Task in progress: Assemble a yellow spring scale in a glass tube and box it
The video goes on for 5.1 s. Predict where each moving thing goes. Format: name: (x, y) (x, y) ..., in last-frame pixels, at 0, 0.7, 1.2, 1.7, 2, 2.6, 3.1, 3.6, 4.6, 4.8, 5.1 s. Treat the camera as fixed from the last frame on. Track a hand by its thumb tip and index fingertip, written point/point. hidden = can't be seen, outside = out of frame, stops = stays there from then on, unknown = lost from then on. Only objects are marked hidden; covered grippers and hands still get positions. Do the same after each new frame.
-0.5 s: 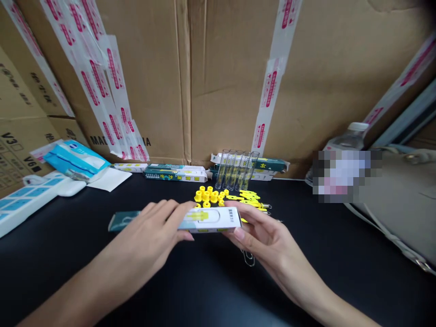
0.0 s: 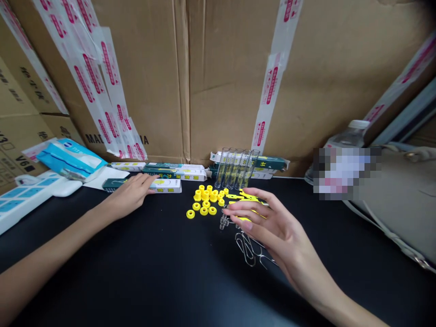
green and white long box: (144, 185) (147, 189) (166, 207) (167, 212) (166, 214) (187, 201) (178, 202) (155, 185) (150, 187) stops
left hand: (153, 186)/(160, 179) (158, 191)/(164, 182) (168, 207)/(191, 191) (181, 226)/(186, 202) (184, 222)/(185, 207) (175, 209)/(176, 190) (171, 203)/(169, 185) (153, 185)/(152, 175) (147, 188)/(142, 184) (150, 193)/(149, 176) (177, 182)/(182, 172)
right hand: (243, 215)/(246, 193) (236, 258)/(212, 253) (211, 221)/(203, 194) (219, 221)/(213, 205) (219, 221)/(211, 206) (236, 207)/(228, 193) (222, 226)/(223, 203) (224, 225)/(225, 211) (221, 234)/(225, 233) (220, 233)/(224, 235) (219, 239)/(223, 241)

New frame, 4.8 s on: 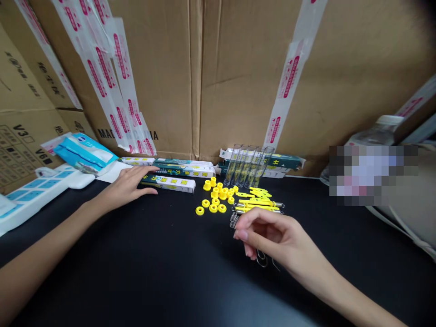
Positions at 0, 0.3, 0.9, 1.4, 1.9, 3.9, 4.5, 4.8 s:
green and white long box with open flap: (184, 166) (184, 166) (184, 166) (184, 166) (185, 166) hidden (180, 164) (175, 155)
left hand: (159, 188)/(158, 171) (186, 178)/(192, 168) unknown
right hand: (234, 231)/(238, 234) (233, 238)/(236, 240) (234, 238)/(238, 243) (239, 235)/(242, 237) (238, 233)/(240, 237) (264, 207)/(265, 209) (271, 198)/(268, 197) (267, 202)/(265, 203)

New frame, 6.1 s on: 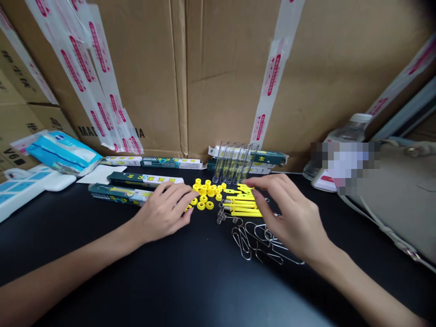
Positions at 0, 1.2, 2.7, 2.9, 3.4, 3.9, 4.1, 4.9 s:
yellow rod with spring: hidden (245, 201) (245, 201) (245, 203) (244, 200) (222, 216) (217, 227) (228, 206)
left hand: (187, 204)/(196, 196) (190, 211)/(193, 212) (188, 215)/(194, 218) (188, 215)/(194, 216) (183, 210)/(185, 216) (202, 226)/(206, 202) (204, 230)/(210, 227) (189, 216)/(193, 211)
right hand: (257, 192)/(245, 186) (270, 194)/(260, 196) (260, 199)/(255, 200) (257, 202)/(252, 204) (260, 199)/(256, 197) (241, 222)/(236, 219) (234, 238)/(225, 235) (247, 218)/(241, 211)

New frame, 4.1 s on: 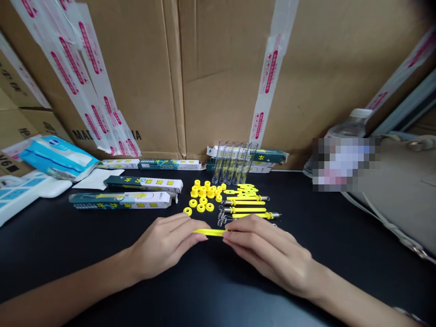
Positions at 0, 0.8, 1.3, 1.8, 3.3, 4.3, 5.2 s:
yellow rod with spring: (217, 233) (227, 210) (216, 221) (215, 224) (188, 198) (181, 204) (183, 206)
yellow ring cap: (187, 212) (191, 216) (194, 220) (193, 223) (185, 211) (188, 215) (188, 217)
left hand: (204, 235)/(210, 231) (188, 220)/(192, 214) (196, 224)/(203, 216) (201, 232)/(196, 219) (192, 209)/(191, 204) (198, 220)/(190, 210) (199, 223)/(191, 213)
right hand: (235, 242)/(225, 240) (248, 221)/(241, 214) (244, 230)/(235, 225) (242, 233)/(231, 228) (254, 220)/(244, 221) (240, 251)/(241, 239) (263, 248)/(257, 254)

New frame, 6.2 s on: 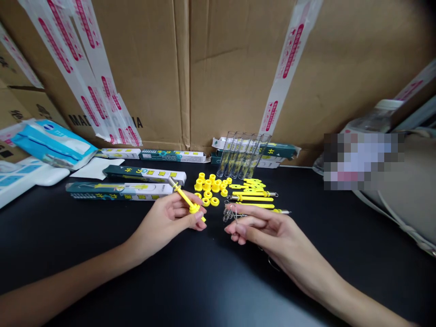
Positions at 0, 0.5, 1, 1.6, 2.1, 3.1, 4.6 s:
yellow rod with spring: (186, 198) (193, 201) (187, 209) (191, 208) (187, 222) (188, 226) (185, 225)
yellow ring cap: (194, 209) (202, 211) (201, 212) (202, 215) (204, 224) (200, 229) (195, 229)
metal wire hook: (235, 217) (226, 227) (225, 226) (228, 229) (230, 228) (237, 236) (217, 238)
left hand: (209, 214)/(200, 204) (216, 216)/(208, 206) (213, 222)/(207, 209) (215, 225)/(203, 212) (218, 237)/(202, 221) (214, 243)/(216, 230) (217, 242)/(205, 237)
right hand: (236, 228)/(228, 211) (221, 239)/(224, 233) (221, 241)/(226, 233) (223, 242)/(224, 222) (226, 233)/(226, 221) (226, 245)/(239, 238) (206, 259)/(205, 229)

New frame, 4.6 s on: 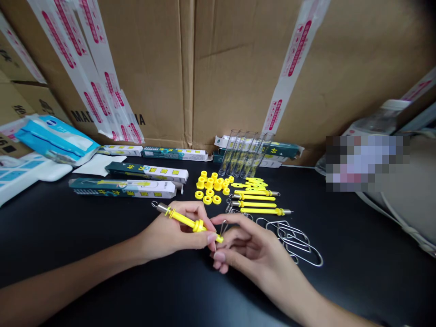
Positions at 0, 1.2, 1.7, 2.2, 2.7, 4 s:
yellow rod with spring: (187, 222) (194, 223) (211, 227) (211, 229) (212, 233) (202, 236)
yellow ring cap: (198, 226) (202, 223) (220, 223) (209, 228) (209, 231) (206, 234)
metal wire hook: (221, 234) (230, 223) (238, 216) (223, 217) (224, 222) (220, 225)
left hand: (220, 239)/(208, 234) (227, 238)/(227, 227) (207, 217)/(228, 217) (226, 231)/(221, 220) (225, 239)/(219, 224) (226, 237)/(221, 233)
right hand: (209, 255)/(208, 226) (229, 234)/(241, 236) (236, 215)/(255, 226) (232, 225)/(226, 235) (235, 241)/(238, 250) (233, 230)/(232, 255)

